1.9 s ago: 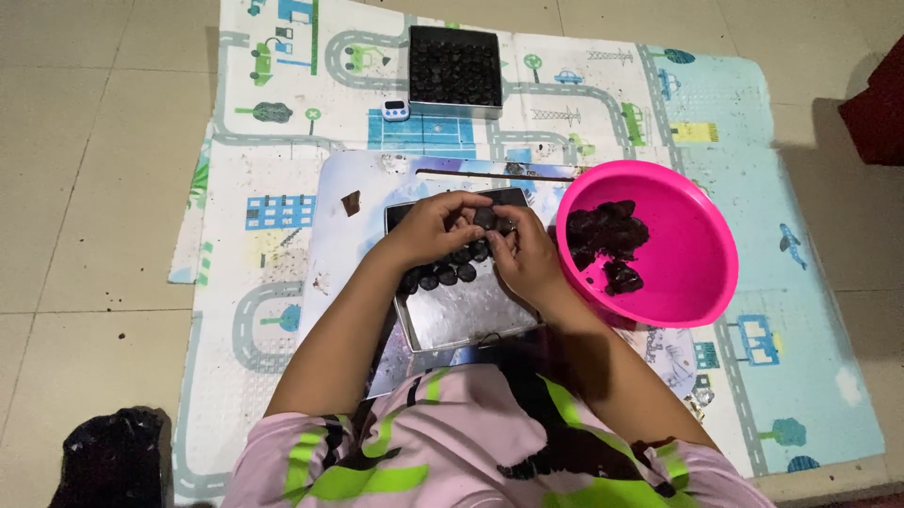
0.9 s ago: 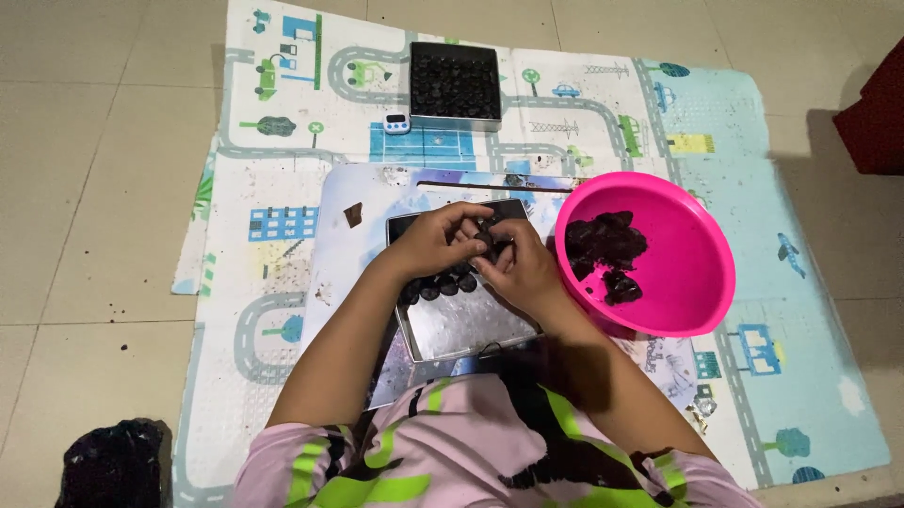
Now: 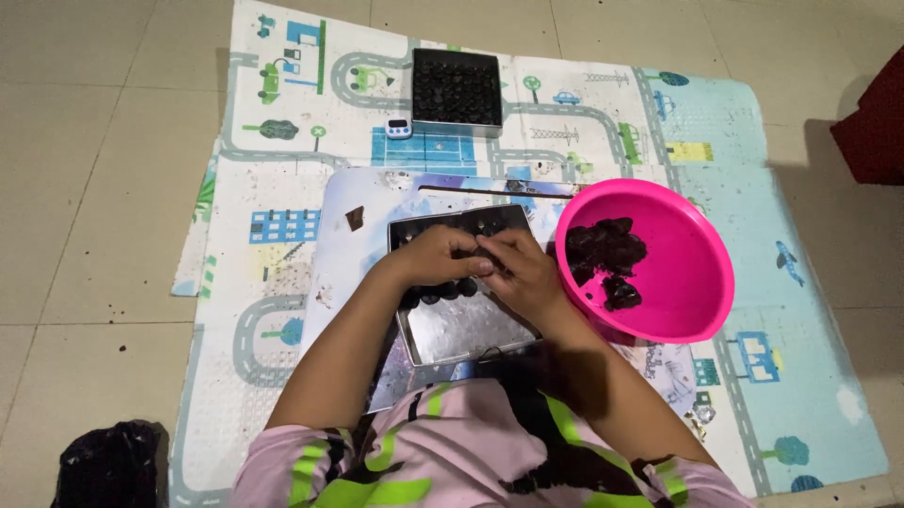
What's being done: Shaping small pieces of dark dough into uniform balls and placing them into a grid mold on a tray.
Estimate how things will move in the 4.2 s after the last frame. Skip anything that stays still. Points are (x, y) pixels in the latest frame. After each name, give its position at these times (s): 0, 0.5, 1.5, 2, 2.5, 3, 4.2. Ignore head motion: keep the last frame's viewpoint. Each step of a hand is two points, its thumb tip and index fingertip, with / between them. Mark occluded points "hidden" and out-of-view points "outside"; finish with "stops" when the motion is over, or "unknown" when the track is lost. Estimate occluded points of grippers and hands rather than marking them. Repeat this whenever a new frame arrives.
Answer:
small dark dough ball: (487, 258) (487, 256) (492, 242) (489, 244) (484, 241) (492, 240) (473, 264)
left hand: (487, 272)/(472, 276) (486, 260)/(472, 265) (476, 257)/(480, 244) (474, 252)/(482, 246) (469, 243)/(479, 228) (478, 245)/(478, 234) (449, 195)/(444, 194)
right hand: (480, 264)/(478, 238) (482, 262)/(478, 236) (497, 249)/(498, 236) (496, 251)/(490, 240) (489, 258)/(489, 239) (493, 251)/(493, 236) (473, 279)/(467, 250)

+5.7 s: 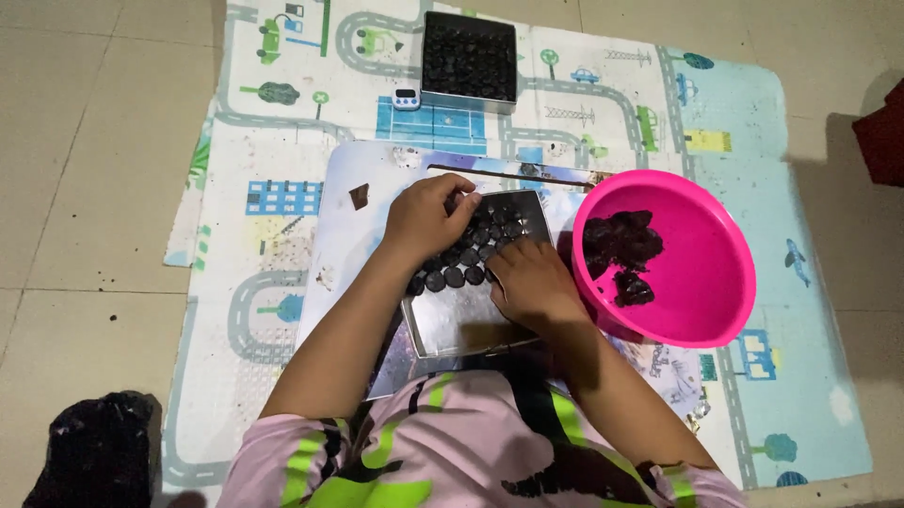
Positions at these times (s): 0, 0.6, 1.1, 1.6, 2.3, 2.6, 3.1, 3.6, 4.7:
right hand: (492, 289)/(498, 268) (486, 285)/(491, 267) (539, 319)/(540, 285) (614, 312)/(615, 285) (614, 312)/(620, 312) (614, 314)/(615, 270) (629, 302)/(614, 275) (635, 298)/(618, 285) (605, 291)/(609, 269)

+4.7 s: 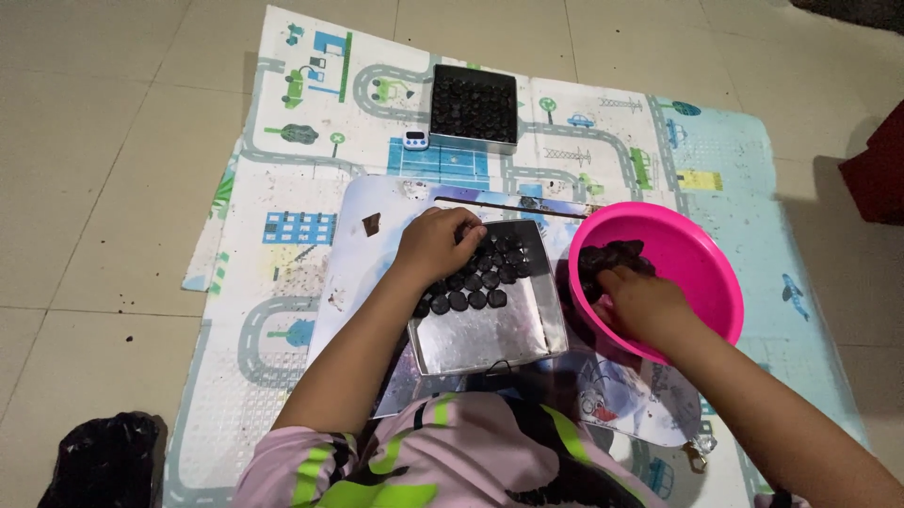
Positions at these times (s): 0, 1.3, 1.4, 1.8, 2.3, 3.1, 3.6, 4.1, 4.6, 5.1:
right hand: (605, 305)/(608, 285) (601, 306)/(602, 289) (603, 308)/(603, 288) (614, 324)/(621, 313) (615, 319)/(611, 316) (617, 333)/(611, 330) (609, 337)/(614, 338) (605, 325)/(610, 327) (608, 334)/(611, 332) (609, 341)/(610, 334)

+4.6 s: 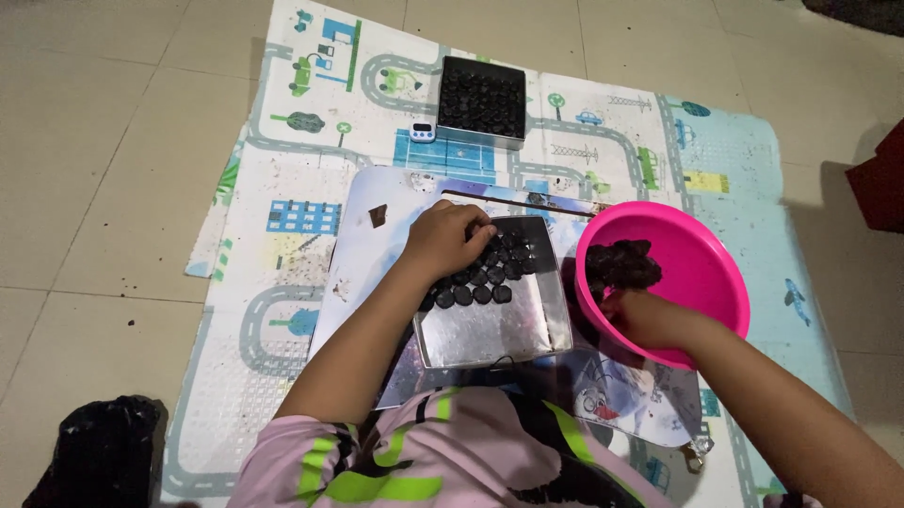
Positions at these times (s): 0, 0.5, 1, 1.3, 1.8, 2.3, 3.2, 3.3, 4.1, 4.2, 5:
small dark dough piece: hidden hidden hidden hidden hidden hidden (625, 318) (633, 300) hidden hidden (725, 286)
right hand: (609, 332)/(611, 330) (608, 339)/(610, 332) (610, 333)/(615, 327) (609, 332)/(607, 323) (611, 331)/(611, 325) (612, 326)/(610, 330) (621, 337)/(617, 328) (642, 313)/(628, 312) (790, 291)/(771, 325) (805, 297)/(770, 338) (706, 292)/(717, 270)

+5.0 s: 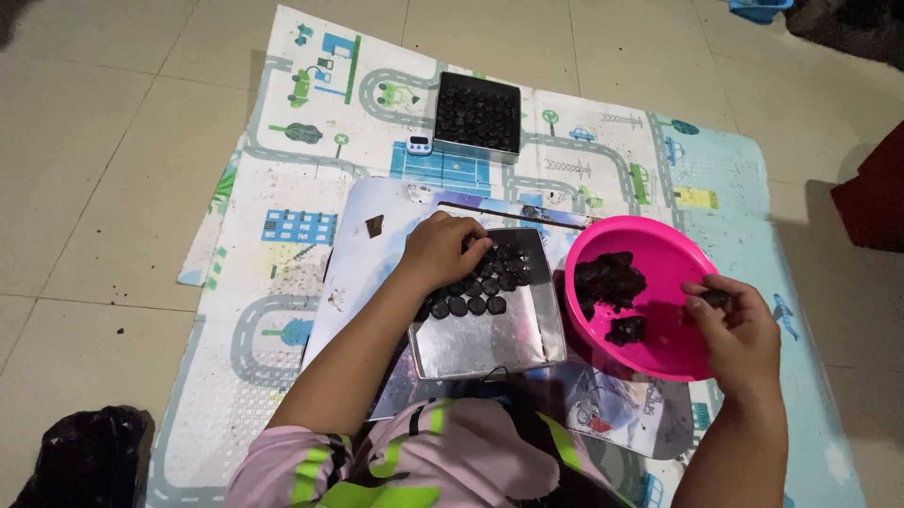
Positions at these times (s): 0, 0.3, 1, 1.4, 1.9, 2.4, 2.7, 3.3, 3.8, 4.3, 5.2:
small dark dough piece: (715, 298) (711, 303) (725, 309) (743, 324) (743, 316) (711, 312) (649, 295) (499, 253) (496, 232) (492, 234) (485, 239)
left hand: (482, 244)/(477, 243) (482, 244)/(478, 243) (482, 245)/(479, 242) (482, 245)/(478, 243) (482, 246)/(478, 243) (482, 246)/(477, 244) (481, 245)/(477, 244) (477, 250)/(475, 241) (471, 245)/(477, 230) stops
right hand: (696, 303)/(707, 282) (691, 304)/(693, 290) (705, 296)/(716, 287) (790, 312)/(731, 327) (717, 292)/(735, 291) (713, 308)/(698, 300) (709, 310)/(686, 340) (471, 238)/(484, 212) (491, 235)/(497, 204) (488, 214)/(481, 241) (498, 232)/(496, 228)

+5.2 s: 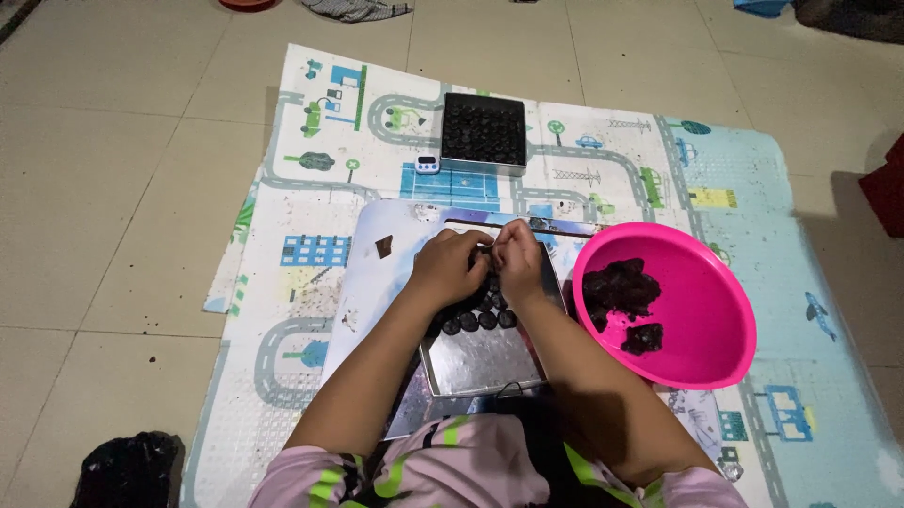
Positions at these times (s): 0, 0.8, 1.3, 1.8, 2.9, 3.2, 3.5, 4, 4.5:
left hand: (477, 263)/(483, 244) (475, 262)/(481, 229) (472, 257)/(478, 225) (478, 265)/(480, 224) (478, 264)/(480, 223) (477, 264)/(478, 217) (476, 262)/(482, 210) (490, 251)/(496, 227) (477, 231)/(479, 231)
right hand: (501, 247)/(499, 243) (511, 221)/(488, 244) (490, 232)/(481, 227) (490, 233)/(481, 254) (498, 227)/(486, 243) (490, 229)/(475, 231) (487, 229)/(475, 232) (501, 227)/(480, 222) (493, 234)/(479, 220)

